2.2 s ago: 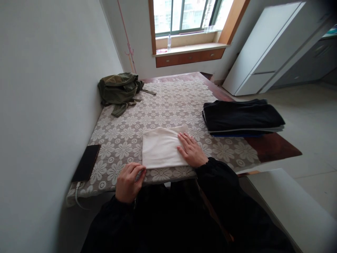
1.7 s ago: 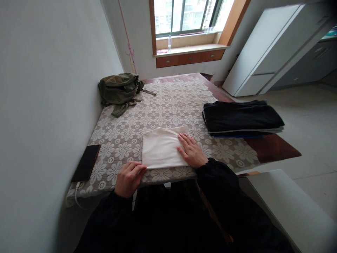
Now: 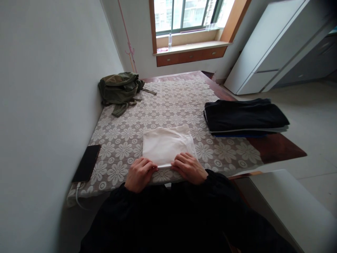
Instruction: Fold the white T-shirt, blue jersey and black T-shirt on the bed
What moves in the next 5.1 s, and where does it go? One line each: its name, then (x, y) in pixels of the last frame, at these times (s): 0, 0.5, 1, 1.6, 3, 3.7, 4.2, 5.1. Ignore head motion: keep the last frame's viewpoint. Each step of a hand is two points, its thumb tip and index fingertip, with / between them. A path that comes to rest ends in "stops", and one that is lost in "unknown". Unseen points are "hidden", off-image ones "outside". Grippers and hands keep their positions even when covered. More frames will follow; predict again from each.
left hand: (157, 168)/(156, 170) (148, 169)/(148, 171) (144, 169)/(144, 171) (139, 167)/(139, 165) (139, 159)/(140, 154) (147, 158)/(152, 160) (148, 162)/(152, 166) (146, 164)/(152, 168)
right hand: (171, 167)/(173, 168) (181, 166)/(182, 167) (187, 165)/(186, 166) (199, 166)/(199, 167) (165, 202)/(167, 207) (158, 218)/(155, 212) (164, 201)/(162, 164) (202, 142)/(199, 136)

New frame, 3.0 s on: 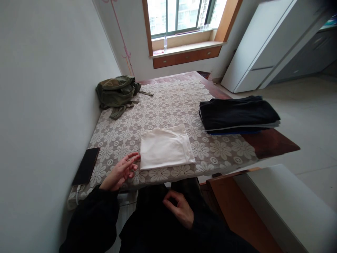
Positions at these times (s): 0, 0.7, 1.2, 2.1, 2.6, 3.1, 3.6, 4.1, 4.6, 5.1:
left hand: (136, 160)/(138, 155) (143, 159)/(150, 160) (144, 162)/(149, 166) (143, 164)/(149, 167) (138, 153)/(144, 151) (148, 135)/(145, 128) (149, 134)/(151, 132) (142, 141)/(143, 139) (142, 134)/(145, 131) (146, 131)/(145, 127)
right hand: (164, 201)/(165, 205) (157, 216)/(153, 210) (160, 198)/(159, 163) (197, 140)/(194, 135) (184, 146)/(181, 135) (186, 148)/(183, 135) (184, 144)/(187, 129) (177, 139)/(177, 128) (177, 141)/(176, 139) (179, 148)/(175, 132)

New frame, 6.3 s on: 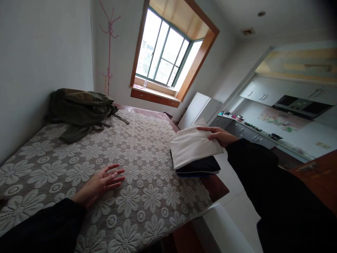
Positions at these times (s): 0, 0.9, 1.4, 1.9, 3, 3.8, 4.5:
white T-shirt: (194, 145) (195, 153) (194, 156) (191, 156) (196, 156) stops
right hand: (209, 140)/(197, 129) (211, 153)/(201, 143) (209, 157)/(201, 145) (206, 157)/(200, 143) (186, 149)/(186, 142) (176, 159)/(176, 147) (176, 152)/(175, 143)

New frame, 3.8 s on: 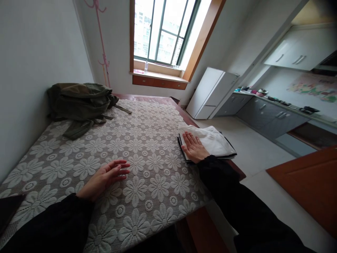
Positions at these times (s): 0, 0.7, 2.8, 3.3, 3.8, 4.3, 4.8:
right hand: (183, 146)/(183, 134) (183, 140)/(181, 130) (133, 164)/(139, 172) (132, 164)/(141, 168) (133, 164)/(140, 170) (134, 163)/(141, 169) (134, 161)/(138, 170)

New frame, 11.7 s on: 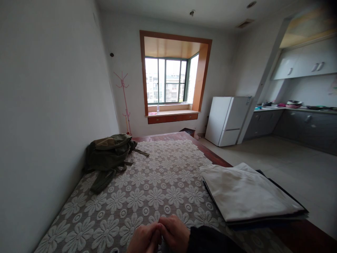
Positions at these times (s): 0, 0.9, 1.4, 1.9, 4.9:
stack of folded black and blue clothes: (258, 222) (258, 222) (260, 224) (260, 223) (87, 172)
right hand: (156, 225)/(163, 240) (232, 240)/(230, 235) (274, 223)/(268, 223) (278, 226)/(273, 223) (96, 189)/(84, 178)

